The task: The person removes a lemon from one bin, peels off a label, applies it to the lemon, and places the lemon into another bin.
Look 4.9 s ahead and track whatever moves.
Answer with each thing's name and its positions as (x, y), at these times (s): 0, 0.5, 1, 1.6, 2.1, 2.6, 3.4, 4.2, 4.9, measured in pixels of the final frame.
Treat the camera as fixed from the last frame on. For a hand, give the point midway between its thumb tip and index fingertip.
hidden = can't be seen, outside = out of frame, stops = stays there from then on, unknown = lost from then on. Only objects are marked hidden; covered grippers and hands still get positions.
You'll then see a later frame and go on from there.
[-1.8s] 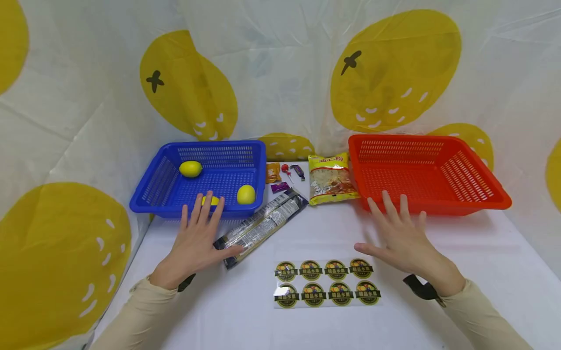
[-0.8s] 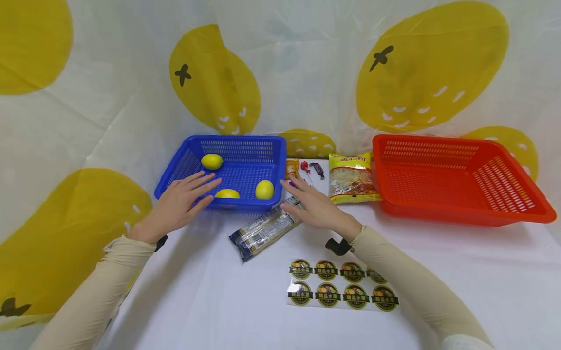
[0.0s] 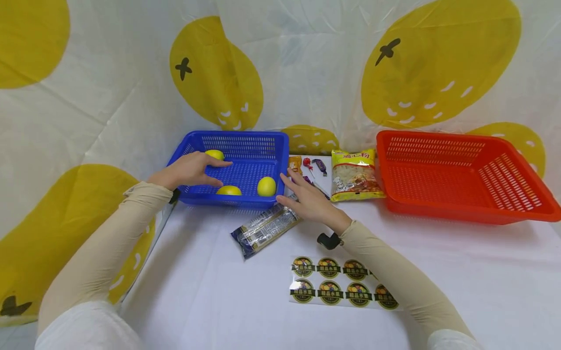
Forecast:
yellow lemon: (229, 193) (229, 193) (230, 191) (230, 192) (232, 191) (237, 175) (260, 183) (313, 216) (334, 227)
left hand: (231, 176) (235, 186) (236, 192) (235, 194) (237, 193) (244, 176) (266, 184) (323, 219) (343, 229)

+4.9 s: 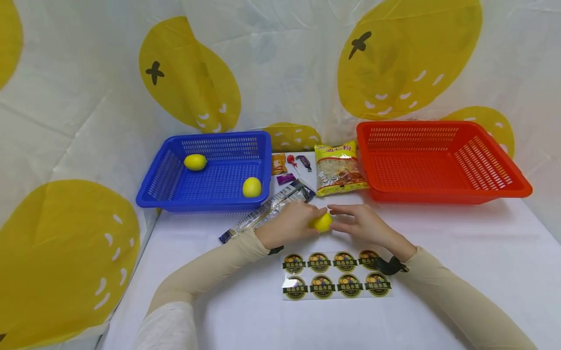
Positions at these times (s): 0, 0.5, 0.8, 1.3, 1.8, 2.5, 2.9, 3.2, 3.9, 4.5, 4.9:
left hand: (329, 223) (330, 221) (330, 221) (327, 221) (327, 220) (329, 220) (323, 219) (309, 226) (299, 256) (302, 259) (315, 259)
right hand: (336, 217) (334, 219) (337, 219) (334, 219) (333, 219) (336, 218) (342, 220) (350, 225) (324, 265) stops

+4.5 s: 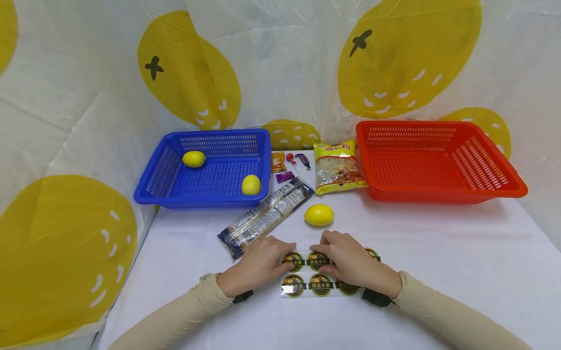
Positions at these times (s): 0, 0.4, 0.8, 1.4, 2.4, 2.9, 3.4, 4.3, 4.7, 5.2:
round black and gold sticker: (318, 260) (318, 260) (318, 260) (318, 260) (319, 265) (319, 267) (315, 260) (314, 254) (312, 255) (315, 247)
left hand: (301, 257) (313, 257) (319, 256) (320, 256) (321, 262) (321, 266) (315, 258) (314, 252) (312, 254) (314, 246)
right hand: (321, 263) (322, 262) (323, 263) (329, 257) (336, 256) (336, 256) (336, 257) (336, 220) (329, 216) (322, 219)

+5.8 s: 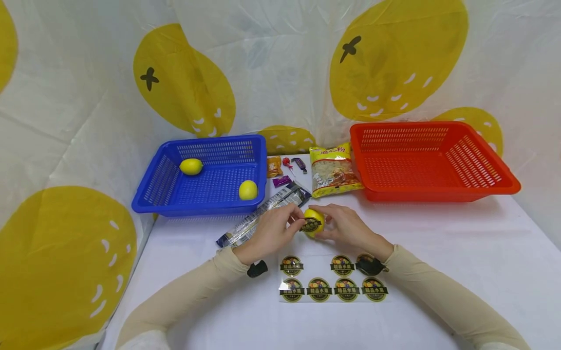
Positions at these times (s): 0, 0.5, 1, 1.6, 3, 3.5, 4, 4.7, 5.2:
left hand: (310, 221) (315, 217) (317, 217) (317, 213) (321, 218) (322, 218) (315, 218) stops

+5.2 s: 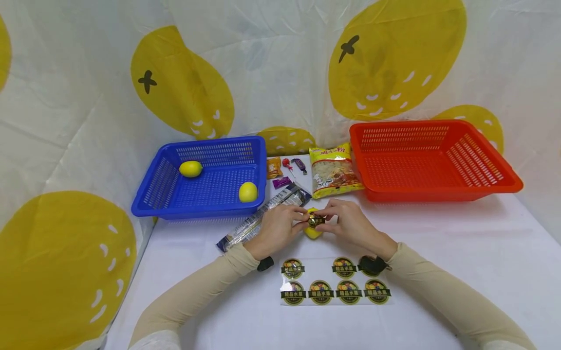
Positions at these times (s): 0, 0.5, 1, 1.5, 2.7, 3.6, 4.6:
yellow lemon: (314, 224) (313, 224) (313, 224) (314, 224) (315, 224) (395, 216) (435, 157)
round black and gold sticker: (316, 219) (314, 219) (314, 220) (315, 220) (315, 219) (396, 213) (437, 151)
left hand: (316, 222) (316, 221) (315, 221) (315, 221) (315, 221) (343, 195) (374, 177)
right hand: (321, 223) (327, 222) (327, 220) (327, 221) (317, 224) (397, 219) (439, 158)

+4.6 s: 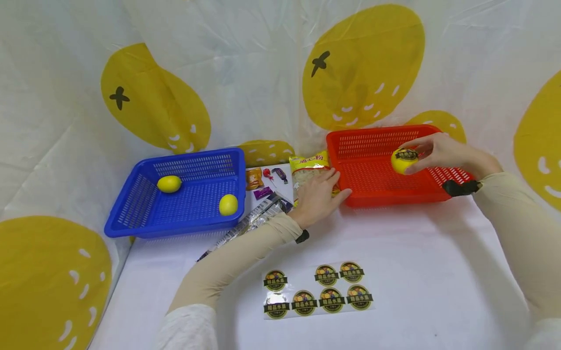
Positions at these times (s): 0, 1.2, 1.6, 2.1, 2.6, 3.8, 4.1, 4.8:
yellow lemon: (405, 160) (376, 161) (376, 165) (378, 169) (382, 172) (378, 176) stops
round black and gold sticker: (407, 155) (375, 156) (375, 161) (377, 165) (384, 167) stops
left hand: (351, 182) (353, 183) (353, 184) (353, 185) (353, 187) (342, 186) (300, 186) (220, 187)
right hand: (409, 161) (379, 162) (380, 166) (382, 170) (384, 167) (357, 166) (330, 177) (255, 203)

